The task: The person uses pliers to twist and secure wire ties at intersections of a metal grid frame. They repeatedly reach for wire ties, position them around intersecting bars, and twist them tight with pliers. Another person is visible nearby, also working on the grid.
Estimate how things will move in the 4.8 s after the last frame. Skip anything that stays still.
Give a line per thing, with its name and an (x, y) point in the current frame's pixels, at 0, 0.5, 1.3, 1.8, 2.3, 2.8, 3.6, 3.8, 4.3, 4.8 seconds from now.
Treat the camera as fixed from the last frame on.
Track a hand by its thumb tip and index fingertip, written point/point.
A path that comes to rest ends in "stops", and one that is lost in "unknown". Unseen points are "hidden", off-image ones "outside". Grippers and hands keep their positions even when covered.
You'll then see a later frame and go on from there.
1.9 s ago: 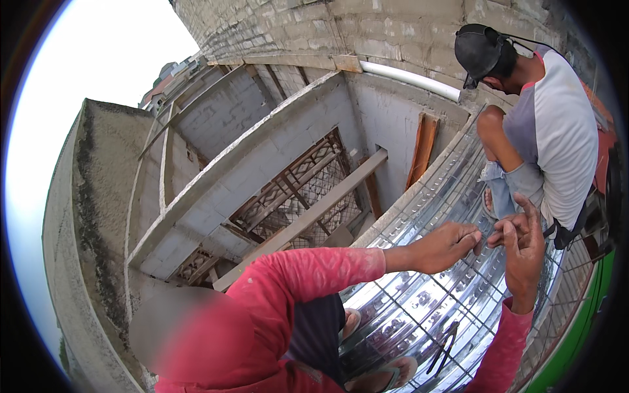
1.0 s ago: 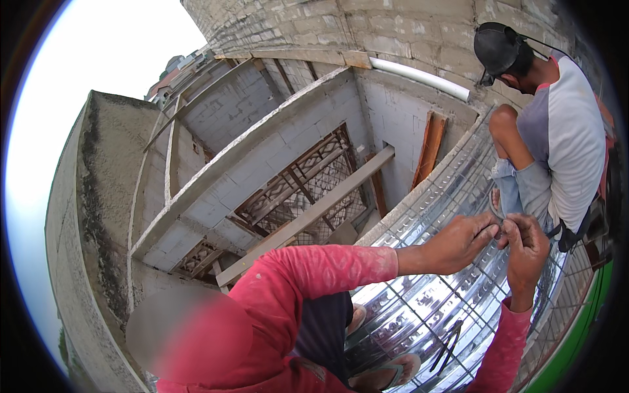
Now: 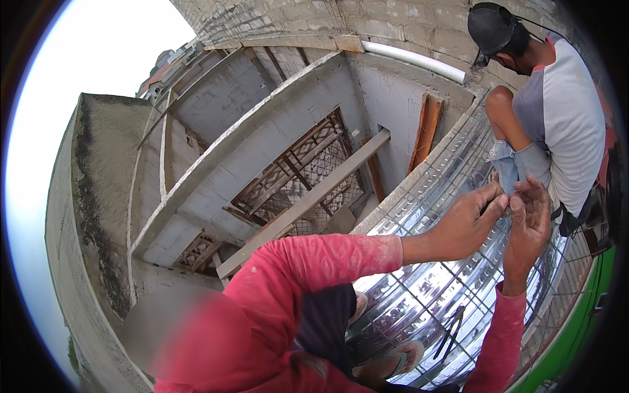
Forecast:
thin tie wire: (509, 198) (413, 186) (379, 231) (379, 246) (378, 250) (385, 251) (419, 208) (385, 209) (403, 195) (426, 190)
left hand: (499, 195)/(494, 204) (348, 96)/(354, 100) (348, 111)/(355, 114) (346, 113)/(353, 115) (339, 116)/(347, 118) (341, 114)/(349, 115) (322, 96)/(330, 96) (299, 108)/(305, 109) (332, 123)/(337, 124) (389, 136)/(400, 139)
right hand: (507, 201)/(515, 183) (472, 240)/(459, 239) (425, 318)/(413, 319) (434, 344)/(428, 346) (438, 347)/(431, 344) (445, 342)/(428, 345) (475, 286)/(472, 289) (461, 291)/(450, 294) (464, 271)/(461, 267) (449, 253)/(448, 252)

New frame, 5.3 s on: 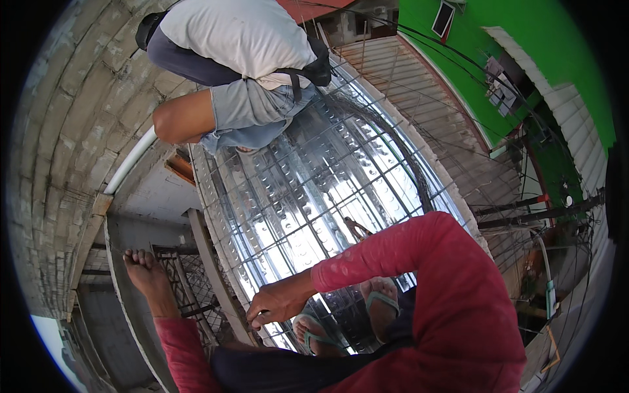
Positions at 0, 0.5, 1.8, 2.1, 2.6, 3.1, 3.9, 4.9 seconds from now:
thin tie wire: (189, 290) (237, 336) (133, 216) (141, 240) (120, 197) (123, 227) (174, 216) (188, 223)
left hand: (127, 253)/(129, 253) (116, 270)/(118, 270) (115, 289)/(116, 281) (88, 288)/(92, 281) (107, 261)/(119, 255) (144, 248)/(163, 247) (179, 230)/(200, 218) (178, 227)/(195, 225)
right hand: (250, 312)/(258, 311) (262, 328)/(271, 330) (175, 126)/(154, 159) (223, 213)/(228, 207) (175, 138)/(171, 143) (190, 144)/(176, 161) (209, 242)/(217, 234) (191, 223)/(204, 225)

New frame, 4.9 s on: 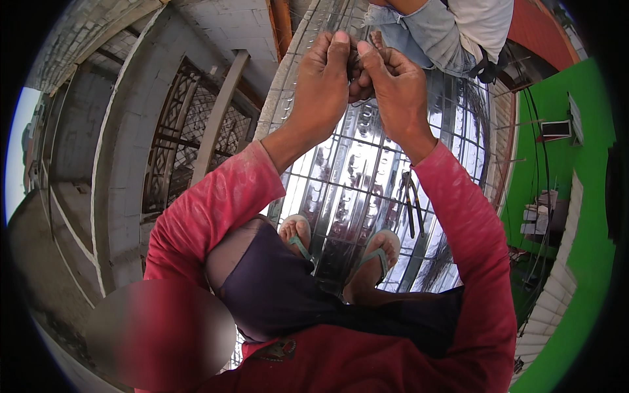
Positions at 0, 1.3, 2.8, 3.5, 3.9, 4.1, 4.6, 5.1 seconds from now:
thin tie wire: (352, 45) (315, 131) (307, 132) (307, 126) (314, 136) (311, 138) (305, 133) (276, 138)
left hand: (342, 36)/(357, 54) (298, 142)/(302, 145) (303, 131)/(303, 133) (310, 134)/(306, 131) (309, 135)/(307, 131) (309, 135)/(308, 131) (310, 136)/(303, 128) (275, 136)/(270, 127)
right hand: (363, 49)/(356, 64) (336, 124)/(331, 122) (312, 127)/(315, 130) (308, 116)/(311, 117) (319, 139)/(326, 143) (314, 140)/(320, 150) (412, 211)/(423, 198) (422, 220)/(423, 212)

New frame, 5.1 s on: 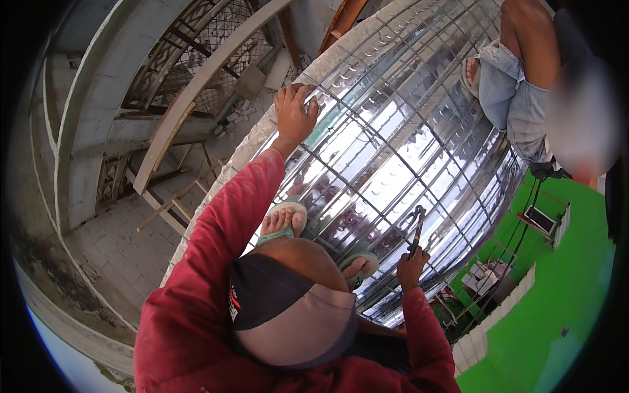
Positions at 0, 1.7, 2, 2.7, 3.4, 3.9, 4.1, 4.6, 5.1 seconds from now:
metal pliers with black and orange handles: (416, 232) (386, 118) (384, 113) (374, 112) (369, 111) (368, 106) (370, 108) (371, 101) (356, 92)
thin tie wire: (314, 102) (331, 104) (329, 101) (328, 102) (328, 102) (329, 101) (331, 101) (357, 130) (362, 122)
left hand: (315, 100)/(314, 87) (318, 94)/(315, 82) (319, 90)/(314, 80) (319, 91)/(313, 79) (319, 91)/(315, 80) (320, 91)/(315, 80) (320, 91)/(315, 80) (356, 140)/(358, 140) (384, 123)/(391, 118)
right hand: (408, 254)/(412, 247) (412, 143)/(411, 138) (410, 135)/(408, 129) (412, 135)/(406, 125) (406, 130)/(402, 112) (401, 122)/(400, 113) (406, 124)/(402, 115) (399, 115)/(398, 102) (379, 116)/(384, 111)

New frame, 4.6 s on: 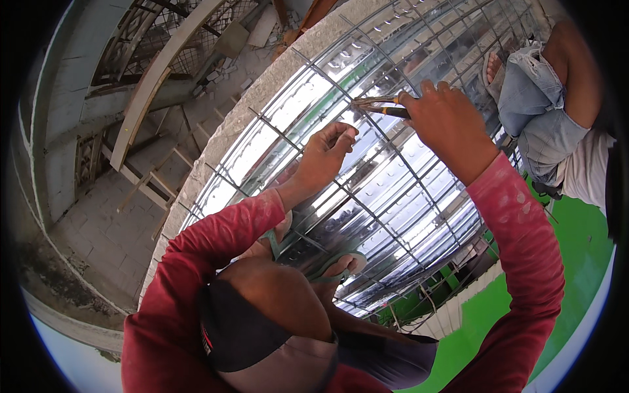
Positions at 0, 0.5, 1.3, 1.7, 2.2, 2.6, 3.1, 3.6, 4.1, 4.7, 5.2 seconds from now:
metal pliers with black and orange handles: (385, 106) (370, 106) (388, 109) (386, 112) (382, 132) (385, 116) (388, 126) (385, 117) (384, 129) (385, 130) (385, 122)
thin tie wire: (355, 121) (363, 117) (370, 127) (358, 137) hidden hidden hidden hidden hidden hidden hidden
left hand: (354, 136)/(355, 132) (392, 122)/(399, 115) (372, 129)/(399, 147) (359, 144)/(367, 150) (318, 79)/(317, 55) (312, 79)/(314, 54) stops
right hand: (411, 115)/(412, 97) (389, 119)/(395, 112) (415, 127)/(411, 102) (411, 131)/(413, 114) (388, 173)/(405, 158) (410, 144)/(416, 125) (399, 157)/(420, 151) (410, 138)/(415, 124) (400, 160)/(414, 143) (404, 132)/(405, 157) (416, 148)/(419, 127)

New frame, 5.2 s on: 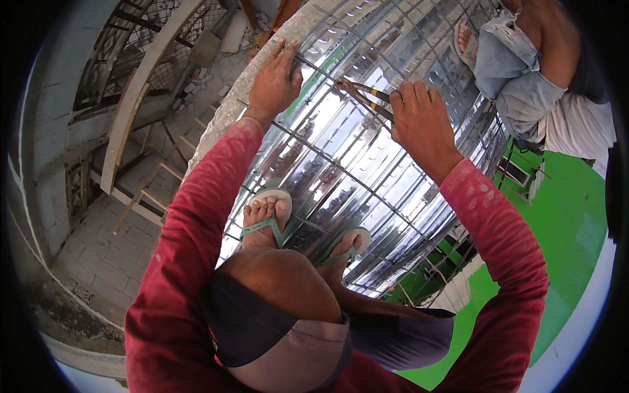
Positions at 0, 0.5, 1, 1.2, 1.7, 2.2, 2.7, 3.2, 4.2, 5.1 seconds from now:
metal pliers with black and orange handles: (370, 99) (362, 121) (352, 168) (363, 185) (365, 194) (365, 194) (365, 194) (365, 194) (365, 194) (407, 150)
thin tie wire: hidden hidden (325, 170) (307, 151) (381, 142) (372, 121) (375, 124) (379, 114) (382, 142) (399, 115)
left hand: (297, 69)/(298, 44) (295, 65)/(293, 43) (328, 170)/(327, 182) (304, 152)/(302, 164) (367, 151)/(372, 166) (377, 126)/(382, 140) (378, 133)/(373, 142) (380, 102)/(371, 101) (358, 116)/(368, 104) (391, 113)/(384, 105)
right hand: (403, 118)/(403, 98) (381, 149)/(385, 137) (358, 205)/(365, 192) (365, 217)/(373, 205) (395, 116)/(392, 109) (366, 106)/(367, 103) (375, 115)/(375, 112) (378, 127)/(379, 121) (405, 134)/(419, 126) (410, 181)/(409, 162)

